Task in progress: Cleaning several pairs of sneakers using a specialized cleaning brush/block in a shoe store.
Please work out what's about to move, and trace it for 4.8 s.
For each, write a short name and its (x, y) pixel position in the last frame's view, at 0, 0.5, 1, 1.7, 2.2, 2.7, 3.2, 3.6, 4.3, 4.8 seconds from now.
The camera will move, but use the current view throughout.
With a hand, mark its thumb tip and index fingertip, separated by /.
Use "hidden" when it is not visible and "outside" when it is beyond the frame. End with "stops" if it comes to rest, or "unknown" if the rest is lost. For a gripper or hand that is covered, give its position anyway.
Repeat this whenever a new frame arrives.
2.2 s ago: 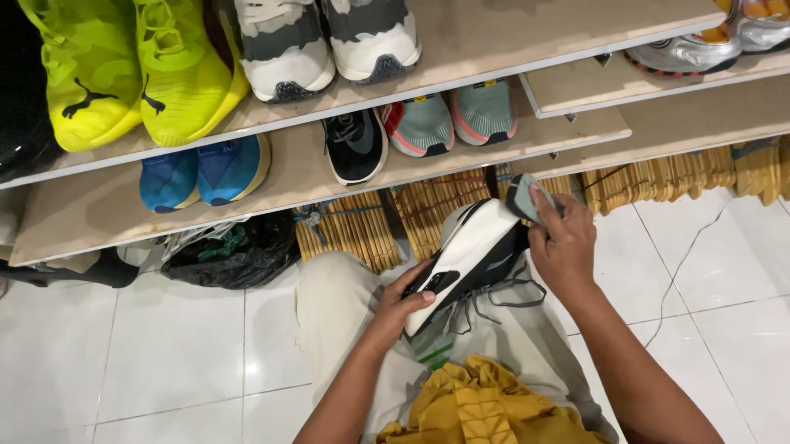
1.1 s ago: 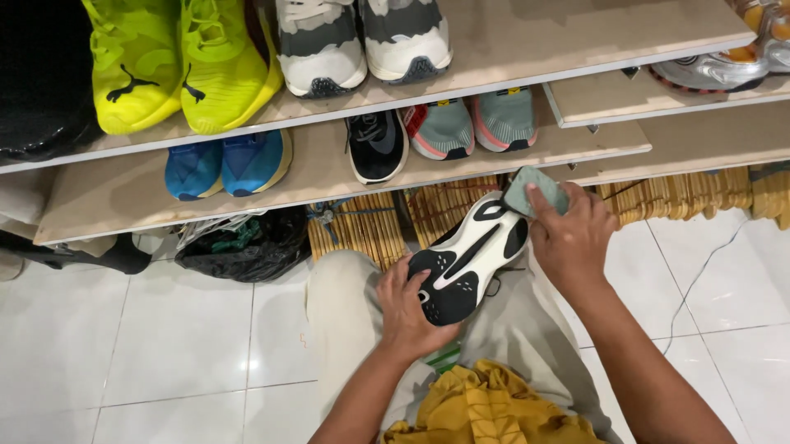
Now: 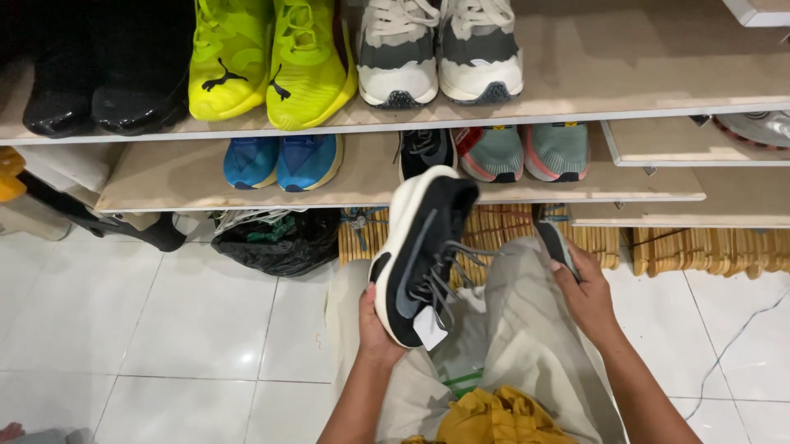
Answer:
grey-green cleaning sponge block: (555, 247) (513, 245) (478, 249) (472, 248) (472, 249) (472, 253) (493, 269) (542, 275) (609, 232) (672, 225)
black sneaker with white sole and tag: (422, 253) (359, 197) (367, 177) (366, 166) (370, 160) stops
blue and yellow sneaker with hang tag: (309, 163) (309, 163) (309, 163) (309, 163) (308, 172) (292, 200) (378, 259) (481, 281) (503, 291) (535, 262)
left hand: (375, 284)/(405, 268) (322, 223)/(358, 204) (330, 185)/(365, 179) (363, 178)/(335, 175) (303, 188)/(296, 196) (280, 240)/(274, 232) (306, 325)/(326, 321) (407, 324)/(409, 304) (412, 326)/(416, 304) (436, 328)/(425, 286)
right hand: (556, 267)/(562, 238) (516, 263)/(522, 234) (482, 265)/(485, 241) (475, 264)/(478, 245) (477, 259)/(476, 246) (477, 264)/(477, 252) (500, 298)/(501, 261) (545, 297)/(538, 266) (597, 269)/(612, 237) (661, 258)/(683, 223)

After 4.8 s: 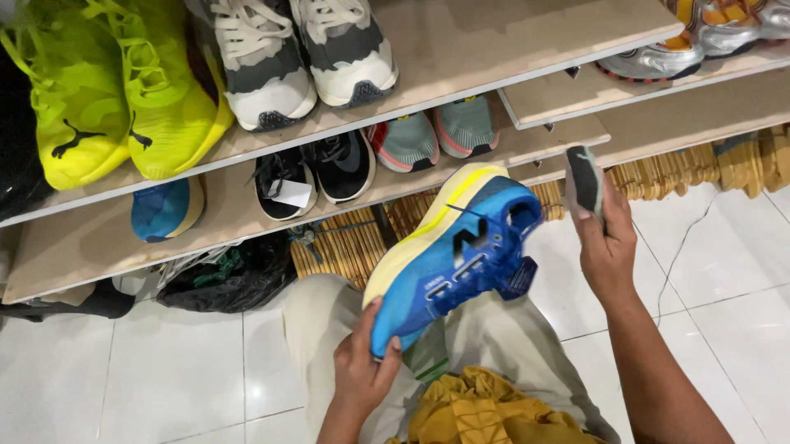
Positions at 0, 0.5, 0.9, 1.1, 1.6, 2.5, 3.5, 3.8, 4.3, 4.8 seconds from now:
grey-green cleaning sponge block: (584, 183) (505, 229) (530, 185) (534, 200) (497, 228) (516, 217) (454, 362) (475, 293) (412, 256) (389, 255)
blue and yellow sneaker with hang tag: (451, 255) (467, 266) (471, 266) (466, 270) (451, 298) (463, 277) (437, 284) (420, 301) (288, 333) (223, 249)
left hand: (389, 336)/(369, 297) (421, 346)/(429, 315) (414, 345)/(417, 310) (422, 337)/(404, 300) (463, 341)/(448, 273) (460, 327)/(446, 267) (400, 294)/(456, 278) (392, 303)/(455, 291) (270, 348)/(267, 329) (238, 217)/(213, 198)
right hand: (582, 215)/(592, 179) (521, 258)/(500, 225) (538, 210)/(535, 179) (537, 221)/(537, 193) (497, 261)/(497, 221) (532, 246)/(521, 209) (461, 371)/(452, 366) (484, 284)/(473, 262) (428, 278)/(416, 246) (397, 270)/(390, 241)

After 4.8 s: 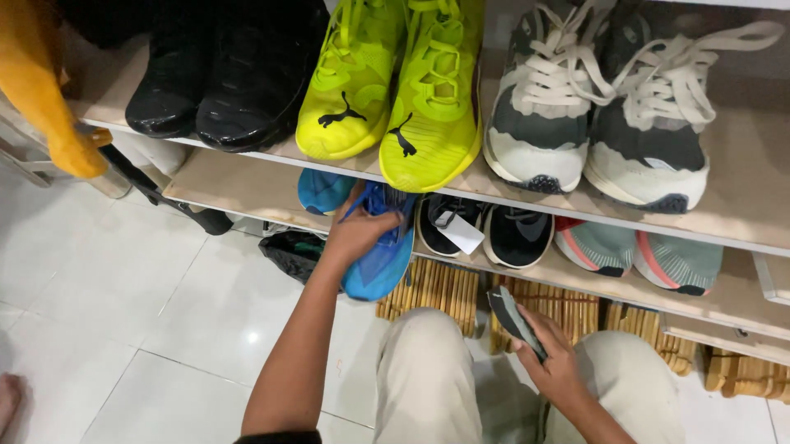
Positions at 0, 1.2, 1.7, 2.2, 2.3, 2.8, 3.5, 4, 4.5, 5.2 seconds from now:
grey-green cleaning sponge block: (516, 321) (493, 337) (520, 340) (650, 331) (732, 364) (765, 414) (765, 403) (775, 381) outside (653, 395)
blue and yellow sneaker with hang tag: (380, 244) (401, 199) stops
blue and yellow sneaker: (325, 191) (324, 191) (256, 218) (464, 342) (514, 372) (593, 395) (591, 400) (602, 414) (646, 396) (623, 391)
left hand: (401, 216)/(379, 181) (306, 194)/(303, 203) (241, 273)/(254, 278) unknown
right hand: (518, 341)/(524, 307) (497, 358)/(501, 322) (519, 368)/(532, 331) (639, 362)/(664, 335) (707, 394)/(745, 370) (703, 436)/(728, 410) (727, 431)/(737, 404) (768, 421)/outside outside (659, 429)/(656, 395)

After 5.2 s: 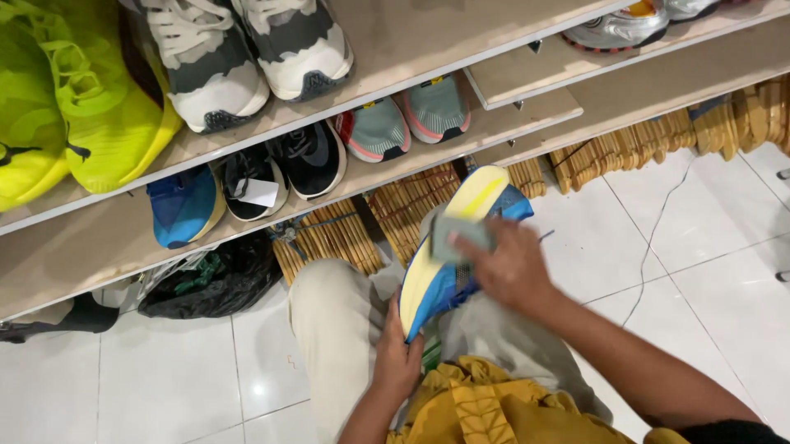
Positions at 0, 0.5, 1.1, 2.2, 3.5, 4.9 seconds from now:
grey-green cleaning sponge block: (459, 239) (502, 164) (510, 183) (483, 235) (433, 237) (419, 230)
blue and yellow sneaker: (459, 250) (465, 249) (457, 252) (430, 271) (375, 307) (350, 340)
left hand: (418, 334)/(396, 288) (416, 333)/(398, 290) (407, 336)/(384, 293) (450, 287)/(399, 233) (346, 293)/(391, 270) (310, 351)/(331, 334)
right hand: (480, 261)/(455, 238) (504, 200)/(486, 172) (521, 200)/(506, 197) (484, 268)/(488, 228) (440, 271)/(419, 256) (433, 251)/(423, 220)

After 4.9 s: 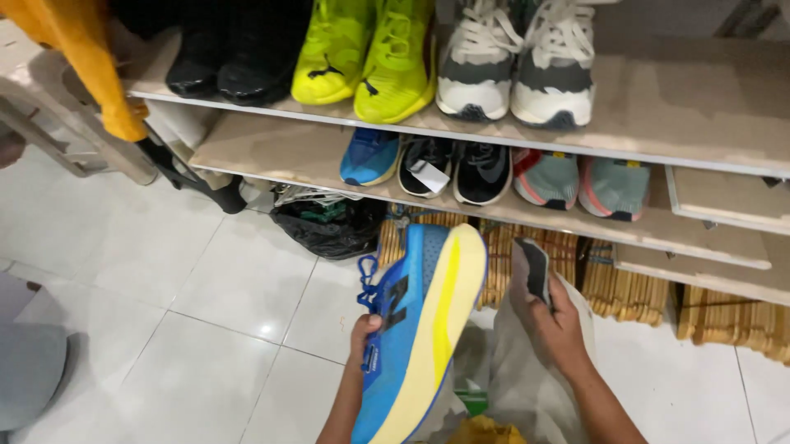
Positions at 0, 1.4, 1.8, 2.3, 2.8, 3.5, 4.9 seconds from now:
grey-green cleaning sponge block: (531, 273) (356, 206) (444, 228) (717, 168) outside outside outside
blue and yellow sneaker: (417, 331) (336, 202) (322, 160) (335, 169) stops
left hand: (376, 320)/(396, 317) (353, 143)/(348, 133) (355, 173)/(339, 153) (594, 155)/(610, 130) outside outside outside/(780, 155)
right hand: (535, 297)/(540, 265) (358, 220)/(365, 201) (454, 251)/(450, 220) (693, 206)/(731, 146) outside outside outside

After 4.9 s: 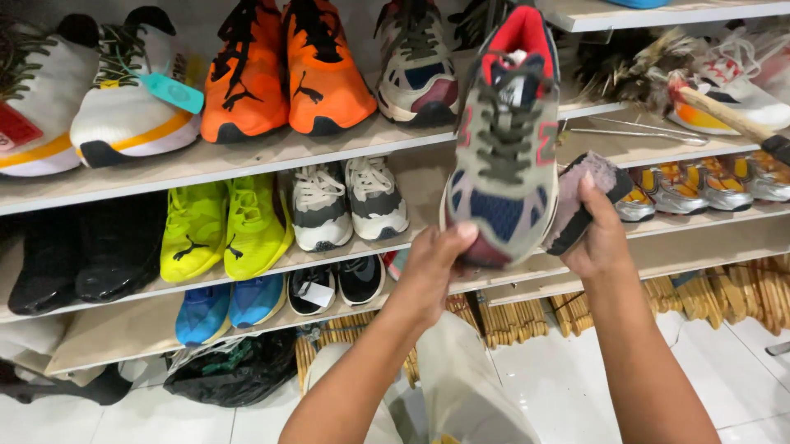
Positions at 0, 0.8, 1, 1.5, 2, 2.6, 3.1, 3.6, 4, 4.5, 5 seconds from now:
grey-green cleaning sponge block: (586, 201) (480, 368) (472, 363) (475, 348) (379, 394) (454, 307) (444, 318) (383, 401) (390, 390) (475, 321) (394, 376)
grey, navy and maroon sneaker: (504, 146) (407, 392) (399, 383) (399, 360) (415, 352) (403, 361) (399, 368) (414, 357) (414, 360) (406, 350) (412, 339)
left hand: (465, 230)/(478, 224) (343, 432)/(370, 431) (330, 422)/(358, 417) (339, 400)/(360, 390) (350, 404)/(361, 396) (346, 404)/(362, 393) (344, 410)/(359, 398) (349, 412)/(362, 403) (351, 415)/(364, 404) (365, 413)/(354, 370) (378, 421)/(362, 374)
right hand: (588, 178)/(547, 167) (461, 361)/(461, 339) (452, 356)/(458, 335) (458, 346)/(471, 309) (383, 418)/(362, 391) (438, 327)/(445, 312) (437, 347)/(431, 325) (400, 399)/(386, 384) (410, 389)/(391, 373) (477, 314)/(471, 306) (414, 384)/(396, 369)

